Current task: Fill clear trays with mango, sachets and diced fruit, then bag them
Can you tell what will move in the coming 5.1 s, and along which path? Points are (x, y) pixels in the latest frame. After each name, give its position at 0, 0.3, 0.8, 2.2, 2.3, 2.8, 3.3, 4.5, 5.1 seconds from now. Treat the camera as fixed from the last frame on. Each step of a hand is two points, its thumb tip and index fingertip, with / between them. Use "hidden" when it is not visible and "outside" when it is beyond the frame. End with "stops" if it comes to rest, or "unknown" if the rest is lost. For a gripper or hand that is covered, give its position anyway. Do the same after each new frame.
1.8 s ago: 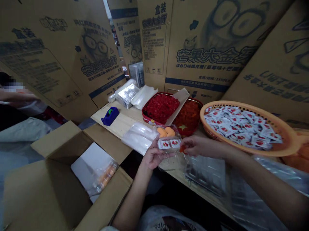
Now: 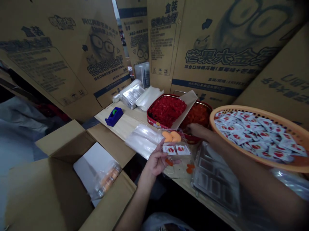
clear tray with mango and sachets: (176, 150) (177, 151) (176, 152) (177, 154) (177, 155) (183, 156) (187, 163) (182, 162) (182, 163)
orange diced fruit piece: (190, 168) (192, 168) (193, 171) (191, 171) (191, 173) (200, 180) hidden (197, 183) (197, 184)
orange diced fruit piece: hidden (184, 142) (173, 164) (169, 165) (169, 166) (176, 170) (178, 176) (173, 174) (173, 173)
red diced fruit piece: hidden hidden hidden hidden hidden (188, 170) (192, 182) (185, 183) (185, 183)
left hand: (168, 155)/(165, 138) (168, 155)/(167, 138) (170, 156)/(169, 139) (167, 159)/(167, 141) (168, 158)/(167, 140) (175, 162)/(174, 143) (178, 169)/(177, 147) (171, 166)/(171, 146) (172, 165)/(171, 145)
right hand: (189, 131)/(187, 132) (185, 144)/(183, 144) (177, 166)/(179, 168) (173, 115)/(172, 113) (174, 114)/(174, 113) (193, 174)/(188, 174) (196, 190)/(190, 183) unknown

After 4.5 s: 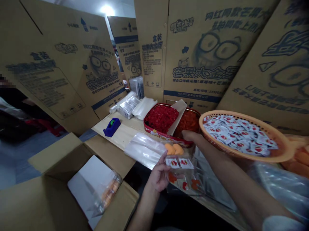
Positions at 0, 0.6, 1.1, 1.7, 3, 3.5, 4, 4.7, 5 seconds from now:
clear tray with mango and sachets: (180, 166) (180, 166) (178, 167) (178, 165) (174, 167) (175, 168) (176, 168) (193, 183) (192, 181)
clear plastic tray lid: (213, 180) (213, 180) (213, 180) (213, 180) (213, 180) (214, 180) (223, 184) (206, 193) (208, 195)
orange diced fruit piece: (195, 184) (195, 185) (192, 185) hidden (187, 185) (188, 186) (190, 187) (216, 214) (215, 209)
orange diced fruit piece: (172, 178) (172, 177) (171, 179) (171, 178) (166, 179) (167, 180) (167, 179) (183, 199) (183, 196)
red diced fruit piece: (184, 185) (185, 185) (183, 186) (184, 186) (177, 185) (179, 187) (180, 187) (200, 214) (199, 209)
left hand: (170, 170)/(168, 151) (171, 169)/(168, 150) (169, 171)/(166, 151) (170, 169)/(168, 152) (164, 170)/(162, 153) (166, 171)/(164, 153) (166, 170)/(165, 152) (181, 184)/(185, 164) (182, 183)/(187, 165)

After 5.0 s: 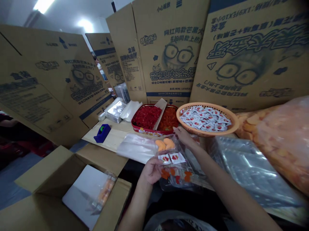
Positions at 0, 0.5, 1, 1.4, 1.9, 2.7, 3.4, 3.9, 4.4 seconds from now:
clear tray with mango and sachets: (171, 160) (168, 156) (166, 155) (166, 154) (166, 155) (165, 153) (170, 153) (166, 153) (162, 155)
clear plastic tray lid: (179, 164) (180, 160) (182, 158) (182, 157) (182, 159) (180, 157) (184, 156) (189, 154) (193, 153)
orange diced fruit piece: (188, 176) (182, 169) (181, 167) (181, 167) (180, 167) (179, 165) (185, 164) (182, 163) (176, 164)
orange diced fruit piece: (165, 173) (163, 169) (160, 168) (161, 169) (160, 169) (160, 167) (166, 166) (163, 166) (158, 168)
red diced fruit piece: (177, 179) (174, 173) (172, 172) (172, 172) (171, 171) (171, 169) (178, 169) (174, 168) (169, 169)
left hand: (163, 163)/(167, 149) (161, 160)/(163, 147) (159, 159)/(162, 148) (159, 159)/(162, 149) (158, 158)/(162, 148) (157, 157)/(160, 151) (164, 157)/(166, 146) (161, 158)/(162, 147) (156, 159)/(157, 147)
right hand: (174, 127)/(175, 133) (187, 147)/(187, 147) unknown

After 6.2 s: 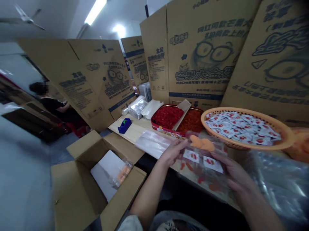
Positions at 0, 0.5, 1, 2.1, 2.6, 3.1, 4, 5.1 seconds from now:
clear tray with mango and sachets: (202, 164) (205, 164) (208, 164) hidden (191, 143) (182, 141) hidden (227, 125)
clear plastic tray lid: (202, 164) (205, 164) (208, 164) hidden (191, 143) (182, 141) hidden (227, 125)
clear plastic bag: (154, 144) (154, 144) (154, 144) (159, 144) (159, 141) (161, 128) (160, 116) (176, 164)
orange diced fruit piece: (215, 187) (216, 187) (218, 187) hidden (182, 155) (175, 152) hidden hidden
red diced fruit piece: (201, 180) (202, 180) (204, 180) hidden (177, 149) (172, 148) hidden hidden
left hand: (188, 142)/(190, 143) (161, 139)/(162, 136) (161, 134)/(160, 135) (159, 133)/(156, 133) (159, 130)/(159, 133) (160, 121)/(160, 123) (150, 118)/(146, 118) (173, 148)/(169, 146)

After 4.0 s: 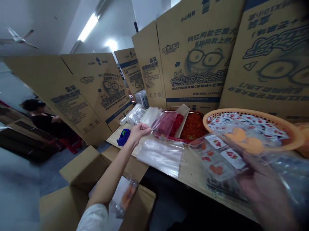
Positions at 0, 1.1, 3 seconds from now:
clear tray with mango and sachets: hidden (237, 130) (199, 159)
clear plastic tray lid: hidden (239, 131) (198, 159)
clear plastic bag: (164, 127) (194, 186) (187, 210)
left hand: (152, 129)/(147, 129) (183, 162)/(177, 159) (183, 155)/(187, 154)

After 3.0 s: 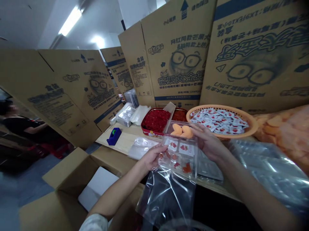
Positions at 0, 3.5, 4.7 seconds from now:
clear tray with mango and sachets: (180, 149) (130, 184) (130, 184)
clear plastic bag: (168, 191) (130, 184) (130, 184)
empty clear tray: (268, 170) (268, 170) (292, 172)
left hand: (167, 147)/(171, 146) (120, 159)/(117, 158) (276, 203)/(285, 187)

